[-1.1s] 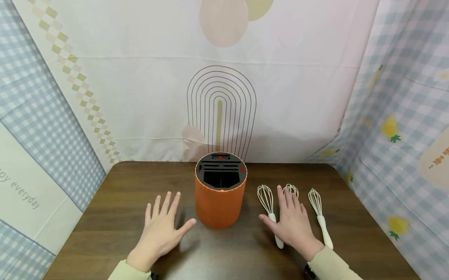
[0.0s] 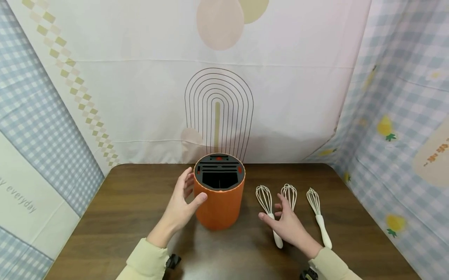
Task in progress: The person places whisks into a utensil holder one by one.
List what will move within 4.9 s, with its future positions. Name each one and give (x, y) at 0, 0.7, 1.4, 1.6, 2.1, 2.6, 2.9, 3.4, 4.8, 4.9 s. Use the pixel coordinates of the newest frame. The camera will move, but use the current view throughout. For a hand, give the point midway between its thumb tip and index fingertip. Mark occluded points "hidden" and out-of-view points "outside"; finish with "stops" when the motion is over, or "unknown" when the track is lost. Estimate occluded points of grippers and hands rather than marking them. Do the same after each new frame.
white balloon whisk: (271, 215) (271, 215) (266, 215) (266, 215) (266, 214) (267, 215) (267, 214) (268, 203) (270, 153) (262, 155)
right hand: (271, 202) (272, 206) (270, 212) (268, 218) (268, 219) (268, 218) (268, 218) (268, 203) (267, 155) (260, 155)

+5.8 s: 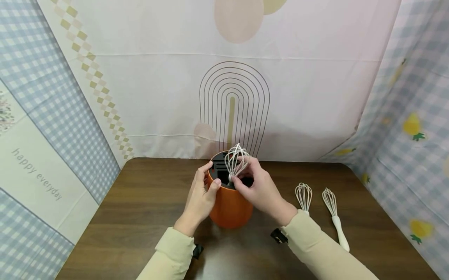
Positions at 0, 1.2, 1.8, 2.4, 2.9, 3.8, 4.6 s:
white balloon whisk: (306, 211) (306, 211) (306, 211) (306, 211) (307, 213) (307, 212) (305, 182)
right hand: (237, 169) (258, 174) (295, 191) (309, 201) (309, 208) (308, 212) (303, 184)

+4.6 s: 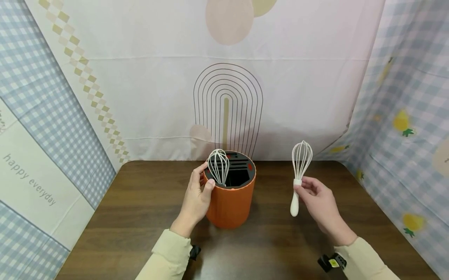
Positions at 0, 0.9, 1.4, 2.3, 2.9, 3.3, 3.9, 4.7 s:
white balloon whisk: (298, 180) (289, 156) (271, 153) (244, 169) (235, 183) stops
right hand: (297, 182) (287, 159) (270, 154) (248, 165) (244, 168) (242, 173) (257, 175) (308, 190)

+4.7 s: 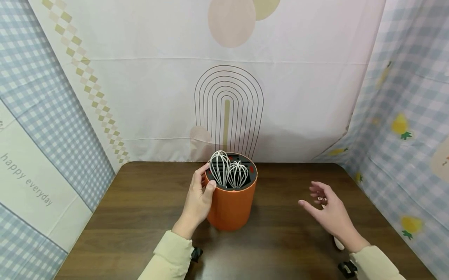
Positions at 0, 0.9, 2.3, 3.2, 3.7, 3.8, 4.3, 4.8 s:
narrow white whisk: (330, 218) (330, 218) (324, 213) (303, 180) (294, 161) (294, 159) (288, 150) (265, 153)
right hand: (308, 192) (334, 213) (326, 215) (300, 183) (290, 167) (288, 165) (279, 155) (259, 158)

